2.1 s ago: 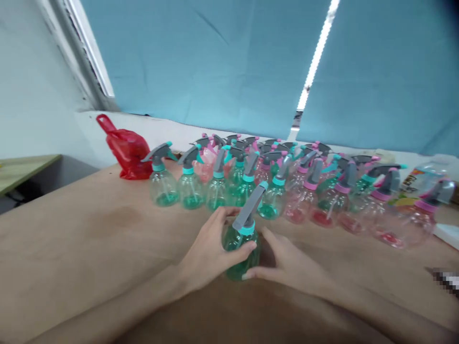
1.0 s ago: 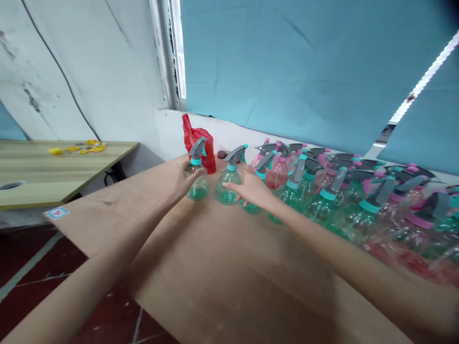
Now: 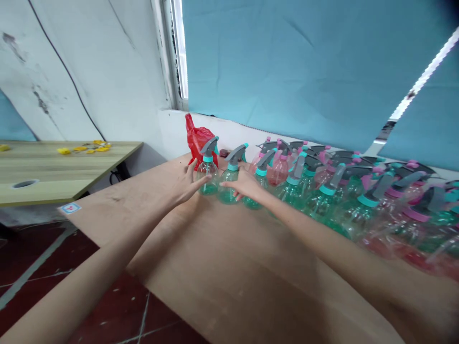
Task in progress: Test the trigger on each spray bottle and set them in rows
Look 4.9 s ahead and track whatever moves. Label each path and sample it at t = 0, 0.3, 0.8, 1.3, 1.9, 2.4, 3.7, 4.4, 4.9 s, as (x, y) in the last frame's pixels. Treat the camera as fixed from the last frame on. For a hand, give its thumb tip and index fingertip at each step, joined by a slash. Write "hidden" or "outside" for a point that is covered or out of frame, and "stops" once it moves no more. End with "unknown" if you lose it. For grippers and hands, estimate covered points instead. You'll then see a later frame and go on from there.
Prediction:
green spray bottle with grey trigger head: (231, 179) (232, 195) (308, 259) (410, 275) (425, 269) hidden (423, 266) stops
left hand: (211, 178)/(200, 159) (219, 195)/(210, 172) (357, 244)/(342, 213) (452, 260)/outside (457, 256)/outside unknown
right hand: (219, 183)/(230, 174) (224, 206)/(235, 186) (301, 281)/(301, 238) (414, 317)/(388, 262) (421, 327)/(392, 271) unknown

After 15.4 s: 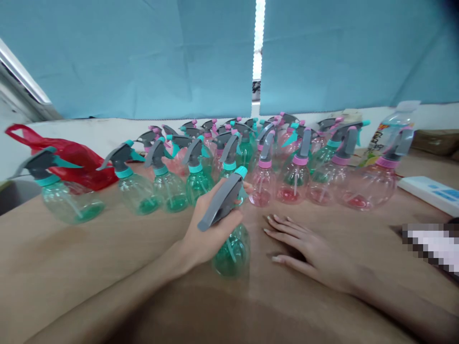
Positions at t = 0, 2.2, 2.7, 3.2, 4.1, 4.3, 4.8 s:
green spray bottle with grey trigger head: (229, 232) hidden (101, 199) (100, 190) stops
green spray bottle with grey trigger head: (133, 184) (114, 200) (125, 196) (105, 216) (181, 304) (213, 274) hidden

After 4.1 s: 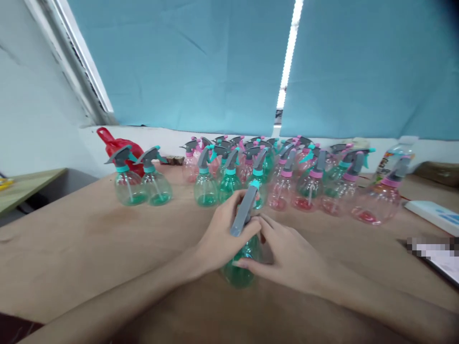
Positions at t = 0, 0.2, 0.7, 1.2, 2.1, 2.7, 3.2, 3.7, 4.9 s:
green spray bottle with grey trigger head: (241, 244) (256, 234) hidden hidden (268, 212) (268, 211) (269, 210) (268, 211) hidden
left hand: (256, 219)/(259, 199) (271, 215)/(275, 199) unknown
right hand: (239, 263)/(246, 236) (264, 257)/(265, 231) (299, 250)/(291, 222) stops

